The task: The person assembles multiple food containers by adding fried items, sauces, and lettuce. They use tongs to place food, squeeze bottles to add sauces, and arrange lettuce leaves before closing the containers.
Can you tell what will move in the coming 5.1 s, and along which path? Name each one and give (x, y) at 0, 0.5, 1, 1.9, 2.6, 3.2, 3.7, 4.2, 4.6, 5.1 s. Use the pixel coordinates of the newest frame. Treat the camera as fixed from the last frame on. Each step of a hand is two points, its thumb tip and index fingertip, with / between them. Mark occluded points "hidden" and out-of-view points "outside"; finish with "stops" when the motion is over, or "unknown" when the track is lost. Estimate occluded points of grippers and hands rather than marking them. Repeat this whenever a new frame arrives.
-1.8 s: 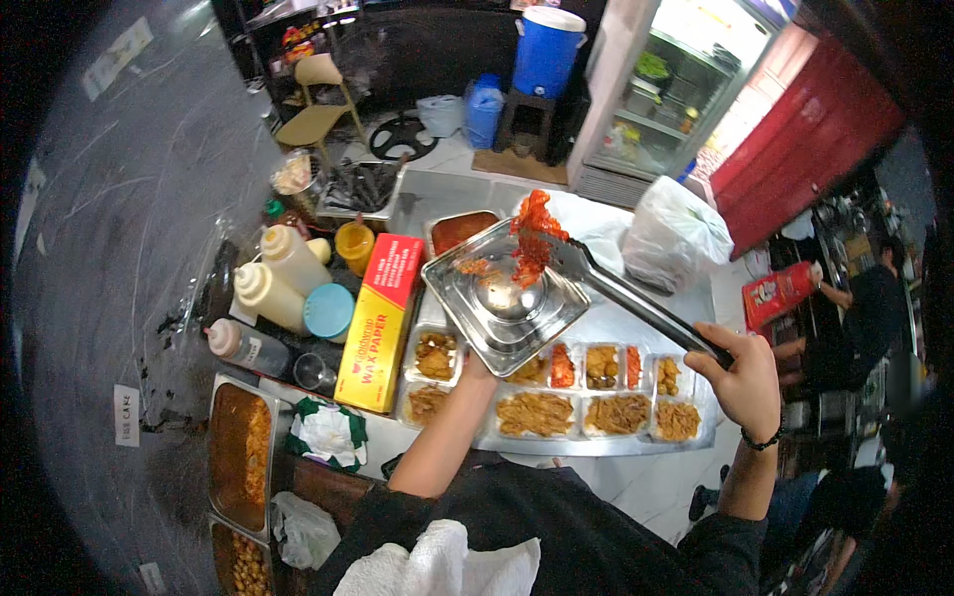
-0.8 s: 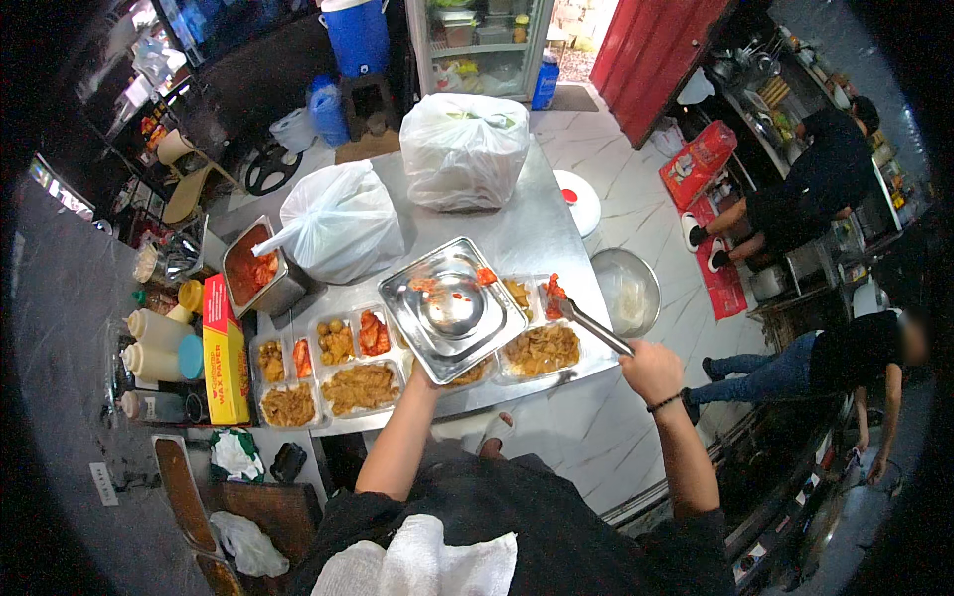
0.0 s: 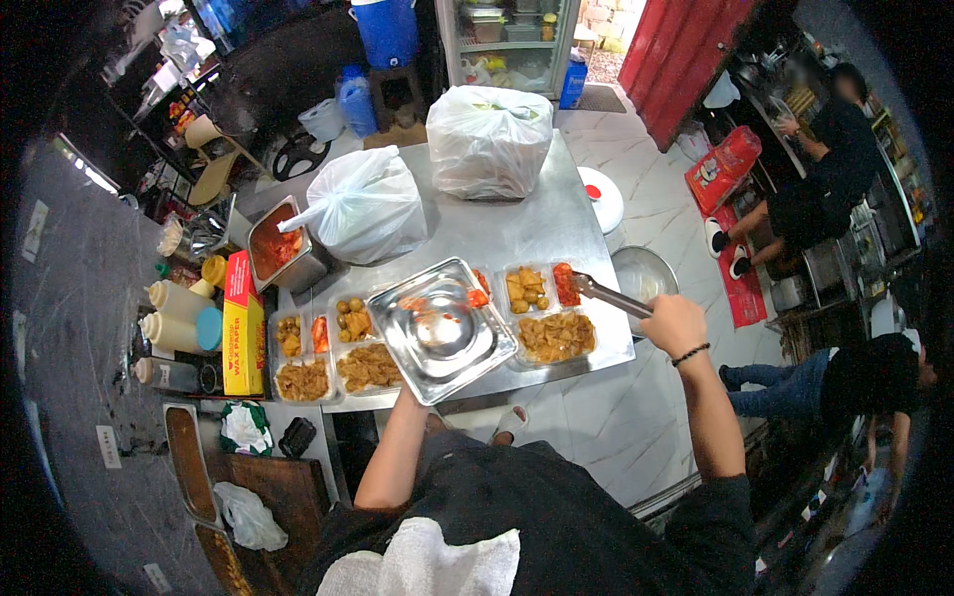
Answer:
metal tongs with black handles: (613, 298) (607, 312) (607, 312) (575, 263) (425, 216) (234, 543) (202, 456) (191, 443) stops
square steel pan lid: (441, 329) (533, 278) (529, 274) (265, 261) (272, 245) (275, 243) (278, 242) (278, 242) (277, 248) (269, 221)
steel pan of kimchi: (285, 246) (285, 246) (285, 246) (285, 246) (285, 246) (285, 246) (285, 246) (285, 246) (289, 267) (277, 242)
left hand: (419, 328)/(446, 323) (531, 262)/(544, 269) (523, 257)/(535, 263) (265, 255)/(262, 255) (291, 282)/(279, 270) (409, 566)/(398, 566) (374, 592)/(362, 586) (340, 506)/(334, 496) (288, 265)/(290, 273) (288, 272)/(279, 264)
right hand: (647, 316)/(654, 313) (637, 360)/(648, 341) (636, 358)/(645, 345) (579, 339)/(597, 321) (449, 281)/(456, 275) (275, 535)/(262, 517) (227, 450)/(226, 429) (255, 527)/(225, 512) (491, 341)/(487, 308) (408, 346)/(401, 315)

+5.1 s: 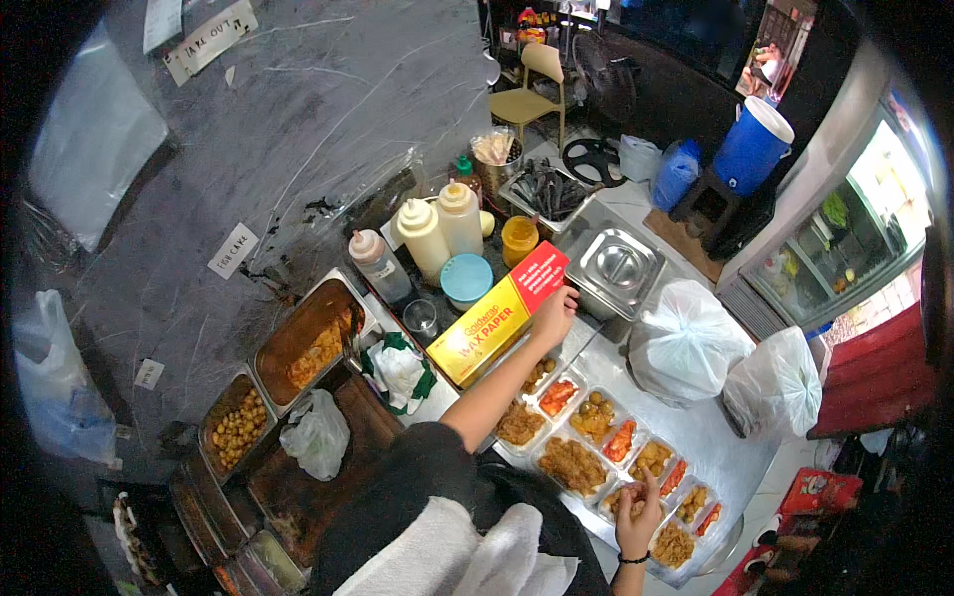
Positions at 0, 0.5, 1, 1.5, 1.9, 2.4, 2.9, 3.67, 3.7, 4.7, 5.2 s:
large mayonnaise squeeze bottle: (425, 240) (418, 235) (538, 381) (594, 514) (590, 511) (608, 507) (632, 517) (656, 538) (657, 541) (688, 553) (698, 565)
left hand: (573, 308)/(571, 292) (438, 231)/(395, 216) (562, 428)/(535, 322) (515, 462)/(518, 435) (502, 461)/(505, 436) (494, 452)/(497, 425) (493, 462)/(497, 435) (514, 498)/(519, 466) (514, 499)/(518, 468) (547, 524)/(550, 494) (565, 531)/(568, 501)
right hand: (626, 492)/(646, 470) (575, 501)/(593, 477) (559, 466)/(626, 432) (573, 530)/(609, 491) (572, 524)/(599, 482) (590, 511)/(603, 475) (614, 518)/(628, 489) (634, 540)/(653, 509) (636, 543)/(655, 511) (673, 551)/(684, 528) (684, 569)/(693, 546)

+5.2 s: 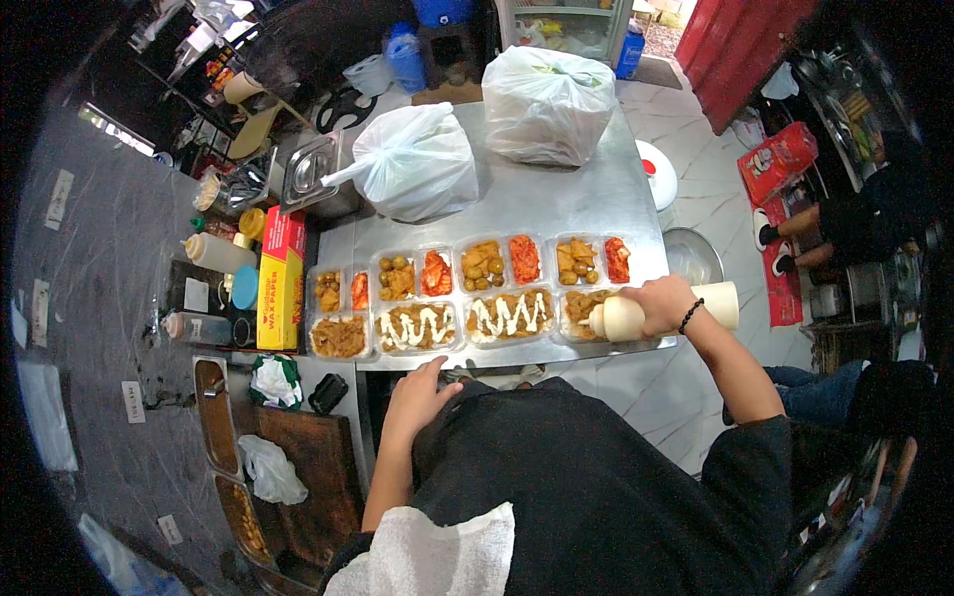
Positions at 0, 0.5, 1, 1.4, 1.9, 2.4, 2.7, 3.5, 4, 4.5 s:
large mayonnaise squeeze bottle: (662, 313) (696, 310) (715, 318) (593, 324) (369, 345) (380, 338) (399, 348) (168, 290) (186, 294) (203, 298)
left hand: (459, 386)/(441, 358) (471, 377)/(454, 349) (471, 379)/(456, 346) (424, 396)/(409, 367) (350, 415)/(337, 391) (344, 418)/(334, 397) (349, 414)/(340, 389) (313, 438)/(307, 433) (316, 430)/(309, 425) (307, 371)/(294, 370)
right hand: (645, 328)/(633, 300) (679, 323)/(668, 298) (698, 335)/(690, 298) (578, 342)/(569, 293) (377, 352)/(364, 319) (393, 340)/(389, 313) (410, 350)/(403, 320) (190, 300)/(181, 246) (194, 301)/(185, 255) (311, 353)/(300, 329)

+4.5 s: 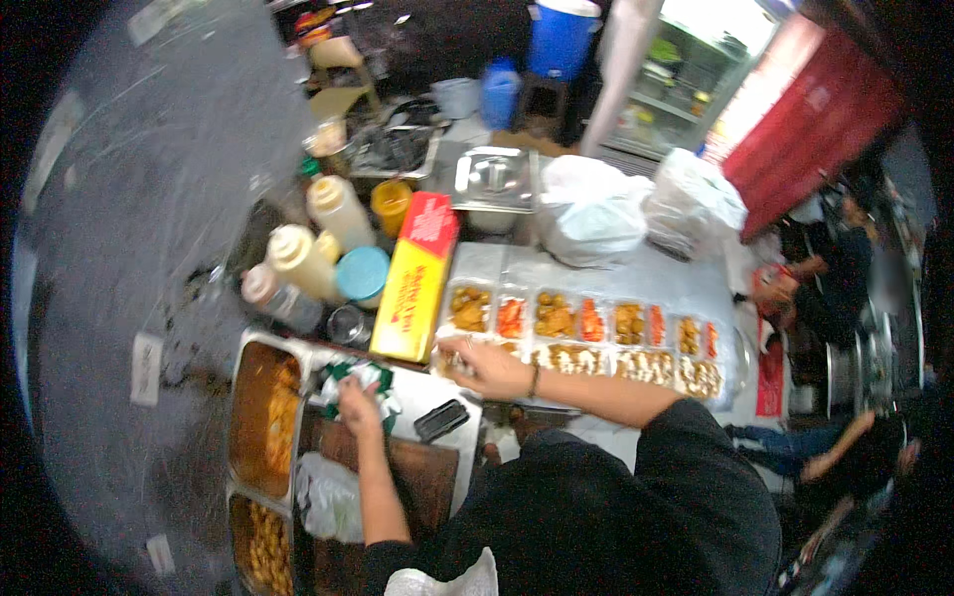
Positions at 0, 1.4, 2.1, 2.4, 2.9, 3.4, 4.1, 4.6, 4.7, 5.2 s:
small clear plastic bag: (328, 498) (328, 498) (328, 498) (328, 498) (328, 498) (328, 498) (328, 498) (337, 491) (351, 499) (371, 496)
green lettuce leaf: hidden hidden hidden hidden hidden hidden hidden (327, 500) (339, 517) (356, 514)
left hand: (372, 386)/(355, 382) (425, 341)/(404, 357) (417, 371)/(410, 366) (419, 361)/(406, 351) (422, 367)/(411, 345) (428, 355)/(410, 335) (345, 431)/(322, 441) (376, 502)/(364, 509) (389, 515)/(374, 523) (376, 535)/(363, 522)
right hand: (452, 375)/(440, 344) (714, 360)/(709, 357) (713, 360)/(710, 358) (710, 356)/(708, 357) (712, 364)/(709, 366) (726, 359)/(728, 352) (738, 313)/(741, 306) (446, 463)/(431, 463) (392, 504)/(378, 510) (418, 483)/(370, 465)

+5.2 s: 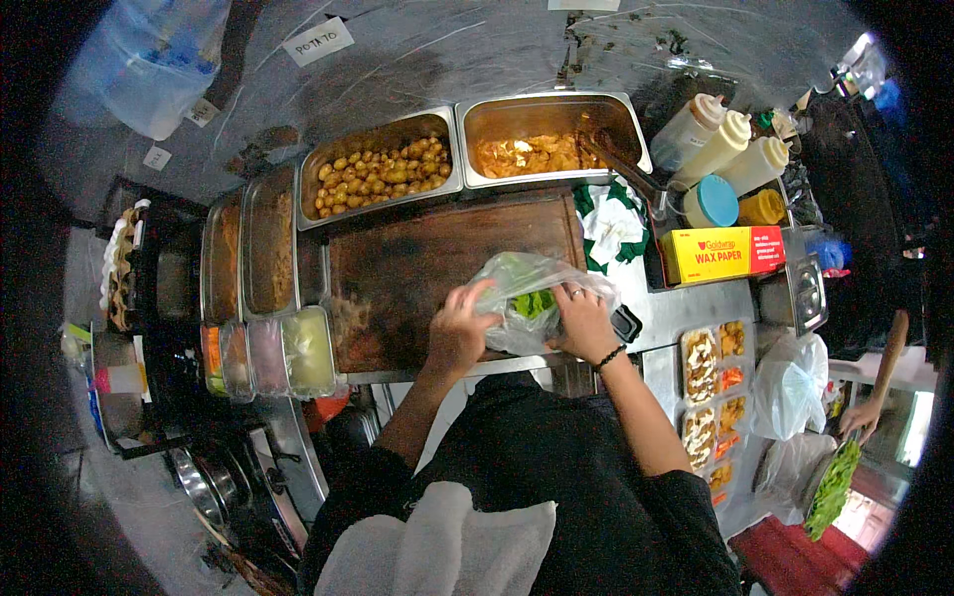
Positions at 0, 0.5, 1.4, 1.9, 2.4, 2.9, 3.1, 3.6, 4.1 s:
small clear plastic bag: (529, 301) (528, 308) (534, 277) (541, 263) (557, 257) hidden hidden hidden hidden
green lettuce leaf: (532, 302) (514, 289) (737, 358) (742, 363) stops
left hand: (482, 320)/(495, 301) (473, 301)/(490, 252) (501, 289)/(499, 248) (533, 309)/(499, 233) (506, 283)/(494, 222) (399, 282)/(384, 261) (394, 288)/(388, 274) (478, 287)/(476, 270) (724, 453)/(732, 439)
right hand: (554, 342)/(557, 286) (526, 288)/(530, 280) (740, 366)/(745, 354) (729, 346)/(725, 338) (555, 277)/(553, 244) unknown

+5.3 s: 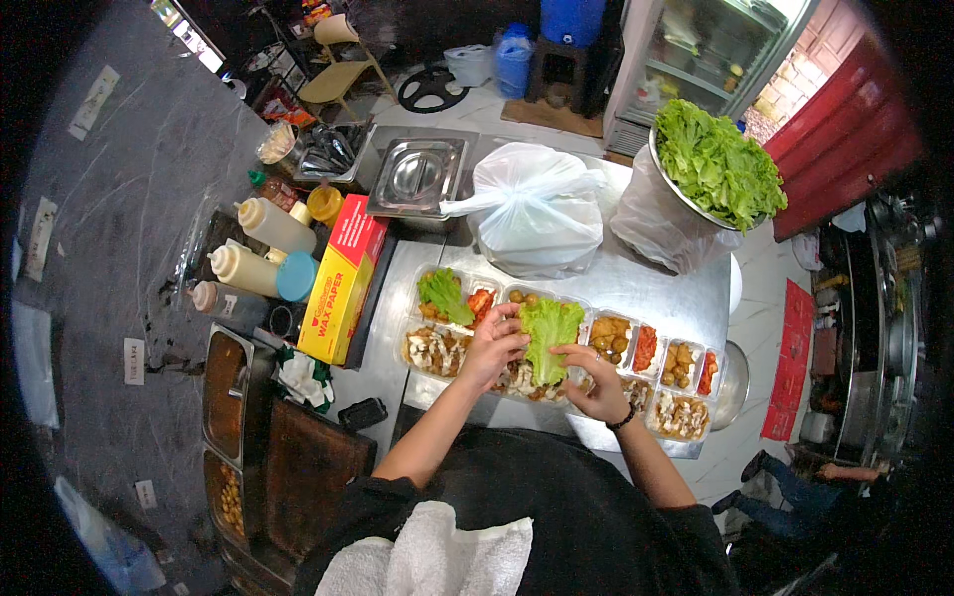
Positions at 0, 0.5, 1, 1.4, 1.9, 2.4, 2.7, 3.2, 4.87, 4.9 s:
green lettuce leaf: (549, 334) (536, 317) stops
green lettuce leaf: hidden hidden hidden (746, 159) (765, 183) (605, 345) (616, 345) (621, 326) (634, 348) (634, 348)
left hand: (524, 335)/(519, 308) (511, 320)/(512, 302) (533, 349)/(537, 332) (522, 352)/(521, 336) (597, 313)/(602, 287) (587, 350)/(580, 337) (584, 357)/(581, 321) (611, 360)/(616, 339) (575, 361)/(576, 337) (578, 358)/(578, 333)
right hand: (563, 384)/(560, 364) (550, 337)/(558, 332) (736, 200)/(749, 193) (758, 146)/(761, 143) (783, 167)/(788, 155) (625, 358)/(637, 345) (631, 351)/(633, 342) (624, 339)/(635, 321) (749, 131)/(746, 133) (759, 137)/(756, 136)

